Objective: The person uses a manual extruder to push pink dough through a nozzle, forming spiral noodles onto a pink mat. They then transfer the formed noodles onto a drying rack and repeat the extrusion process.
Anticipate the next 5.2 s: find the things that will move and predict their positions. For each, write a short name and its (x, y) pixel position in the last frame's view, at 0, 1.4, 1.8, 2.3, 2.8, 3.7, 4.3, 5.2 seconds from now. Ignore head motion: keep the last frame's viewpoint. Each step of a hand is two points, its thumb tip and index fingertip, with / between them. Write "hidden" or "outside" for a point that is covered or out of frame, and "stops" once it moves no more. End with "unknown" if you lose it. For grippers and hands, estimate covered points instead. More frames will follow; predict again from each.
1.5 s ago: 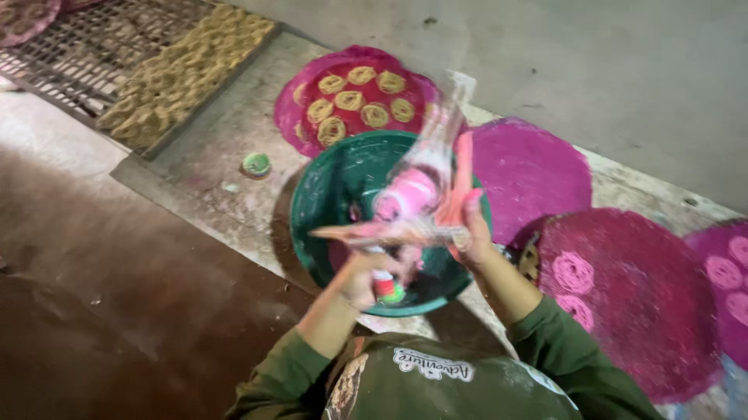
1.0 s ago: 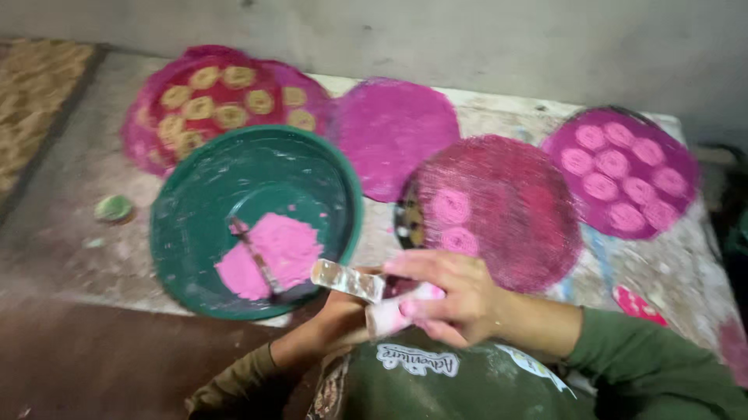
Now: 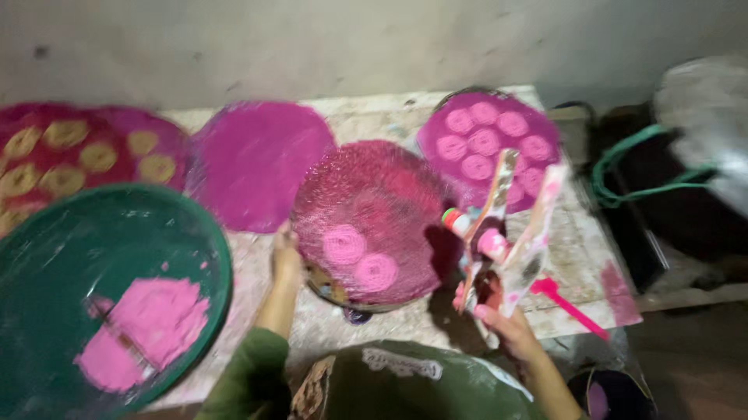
metal hand-press noodle extruder: (503, 247) (357, 243) (353, 240) (363, 227) (365, 230) (326, 194) (335, 185) (345, 159)
left hand: (294, 226)/(293, 215) (285, 194)/(293, 198) (274, 191)/(287, 195) (313, 199)/(344, 207) (268, 202)/(302, 190) (233, 160)/(258, 168) (283, 176)/(312, 181) (258, 119)/(283, 134)
right hand: (480, 311)/(471, 273) (404, 251)/(413, 290) (399, 250)/(411, 288) (402, 242)/(406, 261) (410, 235)/(407, 273) (364, 195)/(383, 222) (372, 191)/(380, 209) (381, 165)/(394, 186)

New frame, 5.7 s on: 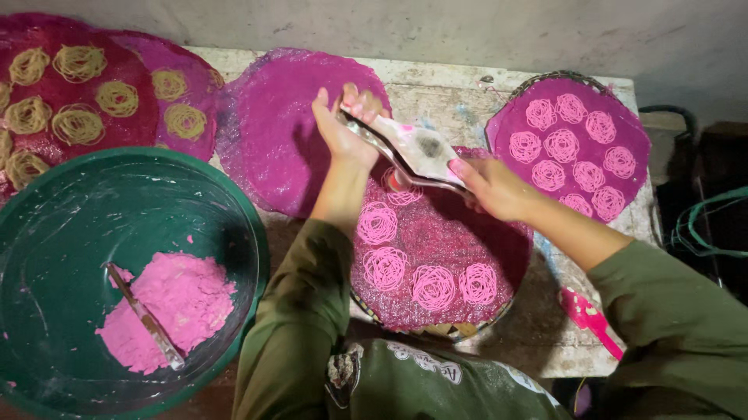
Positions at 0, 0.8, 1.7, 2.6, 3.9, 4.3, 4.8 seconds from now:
metal hand-press noodle extruder: (415, 152) (428, 126) (475, 148) (485, 140) (112, 392) (30, 321) outside
metal table knife: (145, 316) (145, 316) (145, 316) (145, 316) (145, 316) (145, 316) (166, 264)
left hand: (325, 89)/(346, 109) (376, 146)/(373, 124) (392, 89)/(411, 108) (429, 137)/(447, 154) (100, 398)/(144, 368) (72, 340)/(73, 333) (37, 341)/outside
right hand: (457, 162)/(461, 189) (469, 145)/(472, 166) (512, 159)/(516, 176) (529, 167)/(521, 179) (255, 368)/(248, 333) (118, 303)/(97, 283) (197, 261)/(195, 247)

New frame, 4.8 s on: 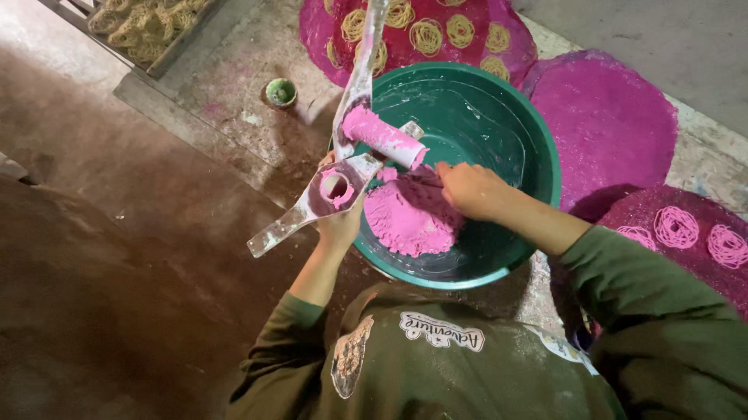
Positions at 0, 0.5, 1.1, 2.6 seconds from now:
metal hand-press noodle extruder: (345, 163) (354, 159) (433, 203) (428, 184)
metal table knife: (428, 177) (417, 219) (471, 205) (454, 184)
left hand: (366, 181)/(351, 160) (375, 175)/(361, 156) (444, 211)/(450, 185) (443, 203)/(447, 161)
right hand: (448, 189)/(448, 177) (442, 234)/(424, 221) (504, 217)/(504, 203) (481, 217)/(473, 202)

